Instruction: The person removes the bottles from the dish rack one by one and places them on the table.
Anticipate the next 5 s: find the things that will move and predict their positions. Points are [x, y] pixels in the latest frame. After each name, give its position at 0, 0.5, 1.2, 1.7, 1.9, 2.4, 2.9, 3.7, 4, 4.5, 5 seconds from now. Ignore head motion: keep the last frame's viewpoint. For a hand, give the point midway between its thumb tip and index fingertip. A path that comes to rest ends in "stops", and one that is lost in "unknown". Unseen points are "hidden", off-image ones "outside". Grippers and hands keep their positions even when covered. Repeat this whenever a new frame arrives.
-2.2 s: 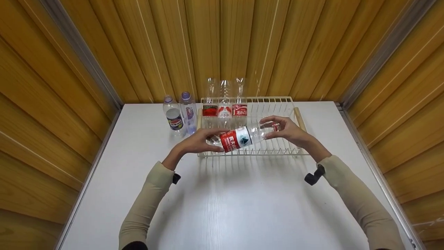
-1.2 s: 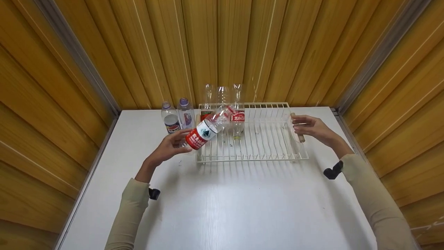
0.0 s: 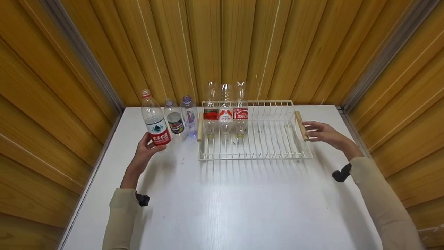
left hand: [165, 138] [162, 140] [166, 142] [165, 139] [165, 139] [162, 142] [157, 151] [193, 143] [202, 140] stops
right hand: [307, 132] [308, 132] [308, 132] [308, 133] [308, 133] [308, 133] [308, 132] [309, 132] [309, 133] [308, 133] [308, 118]

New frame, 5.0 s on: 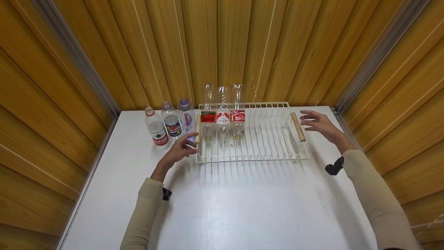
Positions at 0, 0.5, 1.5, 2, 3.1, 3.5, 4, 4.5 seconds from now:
clear Coca-Cola bottle with red label and yellow neck ring: [237, 112] [237, 112] [237, 112] [237, 112] [250, 102] [252, 99] [244, 106] [239, 126]
right hand: [304, 119] [276, 120] [245, 122] [243, 123] [257, 115] [261, 112] [262, 115] [261, 125]

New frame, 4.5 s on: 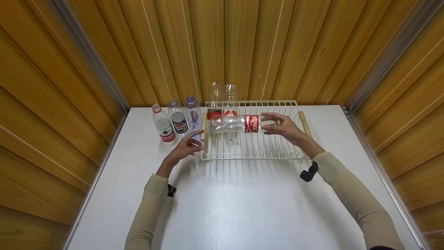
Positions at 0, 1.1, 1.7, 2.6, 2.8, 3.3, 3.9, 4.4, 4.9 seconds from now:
clear Coca-Cola bottle with red label and yellow neck ring: [245, 124] [243, 138] [244, 138] [223, 136] [214, 135] [188, 128] [164, 131] [150, 134] [149, 137]
left hand: [207, 141] [223, 144] [227, 144] [207, 145] [199, 145] [183, 145] [172, 148] [166, 149] [159, 149]
right hand: [267, 124] [266, 134] [268, 135] [292, 125] [301, 122] [314, 125] [312, 130] stops

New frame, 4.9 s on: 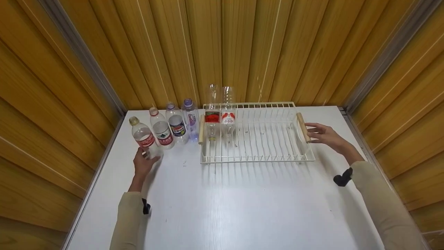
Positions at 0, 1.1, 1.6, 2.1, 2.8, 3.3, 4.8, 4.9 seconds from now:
left hand: [156, 153] [152, 147] [146, 154] [162, 159] [205, 147] stops
right hand: [310, 131] [310, 132] [310, 132] [310, 131] [313, 134] [314, 123] [236, 124] [235, 123]

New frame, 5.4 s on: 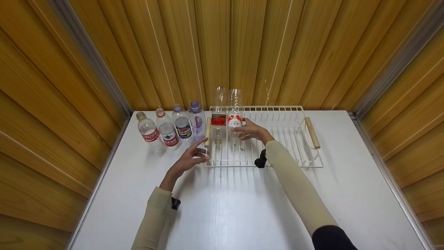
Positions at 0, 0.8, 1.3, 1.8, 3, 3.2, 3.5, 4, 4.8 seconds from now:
clear ribbed bottle with white and red label: [235, 117] [250, 109] [256, 106] [249, 116] [250, 137] [251, 140] [249, 145] [245, 151] [245, 150]
left hand: [211, 151] [212, 150] [212, 150] [212, 150] [212, 149] [209, 145] [216, 146] [230, 154] [230, 155]
right hand: [240, 127] [257, 120] [267, 117] [267, 124] [271, 137] [271, 140] [269, 143] [265, 147] [269, 145]

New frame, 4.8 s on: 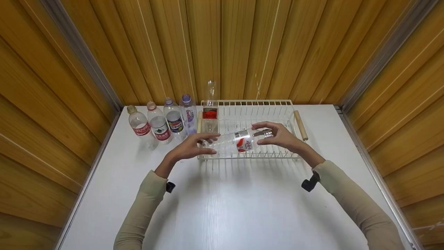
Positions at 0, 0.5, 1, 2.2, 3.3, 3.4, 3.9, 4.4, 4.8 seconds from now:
clear ribbed bottle with white and red label: [236, 142] [219, 138] [195, 127] [143, 142] [126, 139] stops
left hand: [221, 147] [205, 145] [183, 142] [151, 156] [133, 151] [133, 150] [133, 149] [130, 157] [137, 164]
right hand: [259, 137] [282, 127] [307, 122] [306, 130] stops

